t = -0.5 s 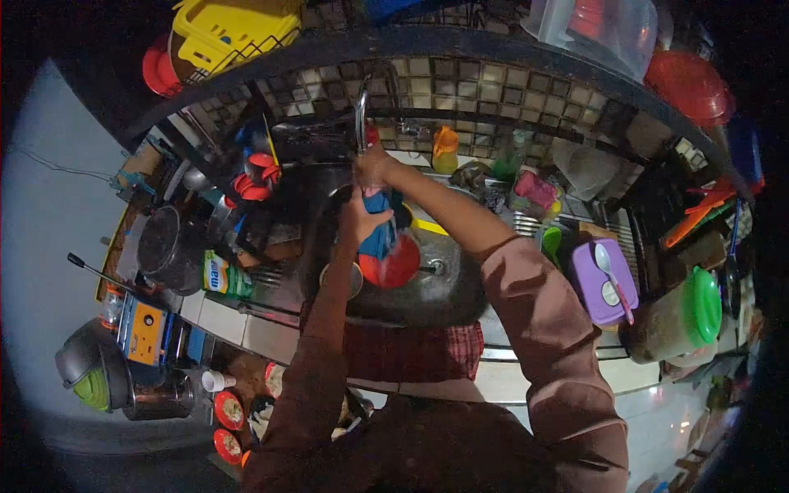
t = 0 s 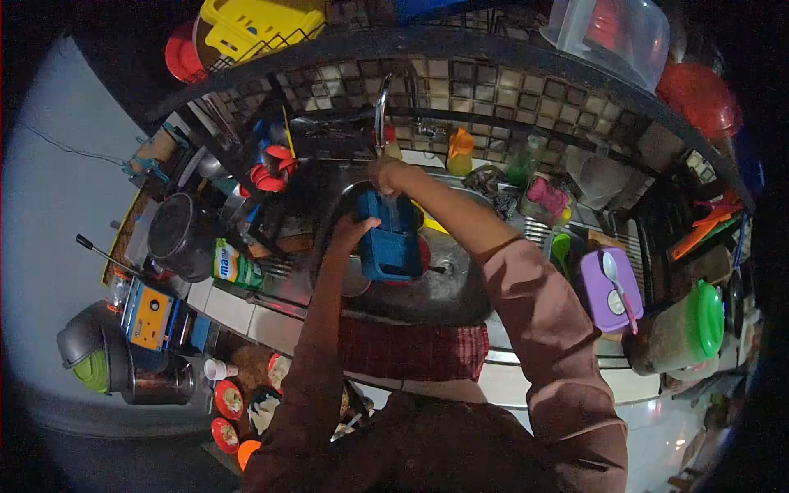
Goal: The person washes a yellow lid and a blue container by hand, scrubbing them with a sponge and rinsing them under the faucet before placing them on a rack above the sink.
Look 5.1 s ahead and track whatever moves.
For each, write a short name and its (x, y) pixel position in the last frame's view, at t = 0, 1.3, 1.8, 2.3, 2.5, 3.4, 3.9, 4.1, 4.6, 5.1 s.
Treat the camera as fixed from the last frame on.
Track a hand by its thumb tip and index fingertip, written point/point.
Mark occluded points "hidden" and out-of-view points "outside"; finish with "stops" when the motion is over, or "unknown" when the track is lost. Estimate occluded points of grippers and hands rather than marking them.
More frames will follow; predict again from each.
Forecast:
blue plastic container: (390, 239) (398, 219) (390, 217) (384, 213) (392, 223) (371, 198) (402, 217) (413, 227) (388, 219) (390, 225)
left hand: (378, 222)/(372, 214) (364, 219)/(390, 232) (363, 225)/(398, 234) (358, 237)/(377, 242) (362, 240)/(368, 244) (368, 255)/(382, 254) (361, 259)/(368, 254) (387, 261)/(374, 242) (375, 240)/(393, 234) (373, 241)/(404, 246)
right hand: (387, 194)/(383, 187) (373, 182)/(376, 187) (375, 188)/(379, 183) (361, 180)/(373, 168) (384, 174)/(397, 173) (362, 177)/(369, 178) (384, 197)/(392, 188) (393, 191)/(399, 185) (365, 165)/(371, 170) (406, 177)/(426, 150)

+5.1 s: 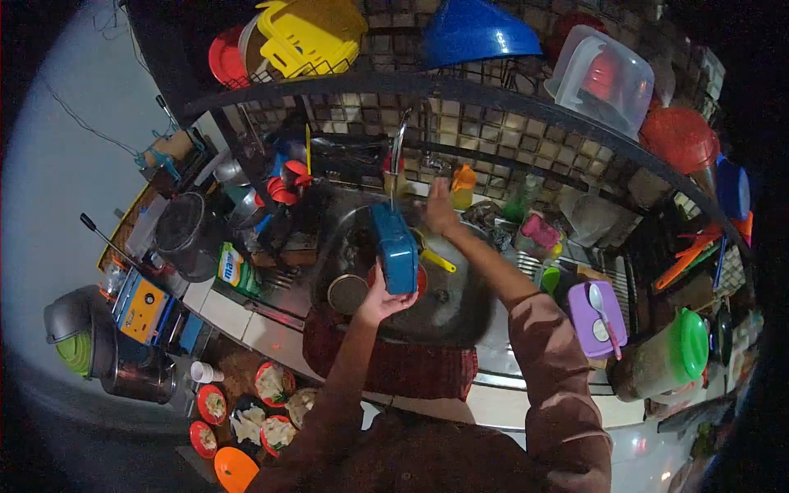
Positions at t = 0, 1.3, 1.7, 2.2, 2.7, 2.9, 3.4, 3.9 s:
blue plastic container: (393, 248) (386, 276) (196, 28) (330, 20) (343, 36) (343, 36) (343, 36) hidden
left hand: (377, 261)/(405, 268) (418, 326)/(414, 314) (406, 330)/(410, 323) (390, 329)/(395, 322) (418, 320)/(422, 314) (429, 319)/(431, 317) (423, 324)/(424, 318) (410, 331)/(412, 324)
right hand: (412, 205)/(432, 181) (438, 281)/(428, 234) outside (344, 7)/(360, 20) (392, 3)/outside (445, 288)/(445, 267) (614, 339)/(631, 331) (618, 320)/(624, 320)

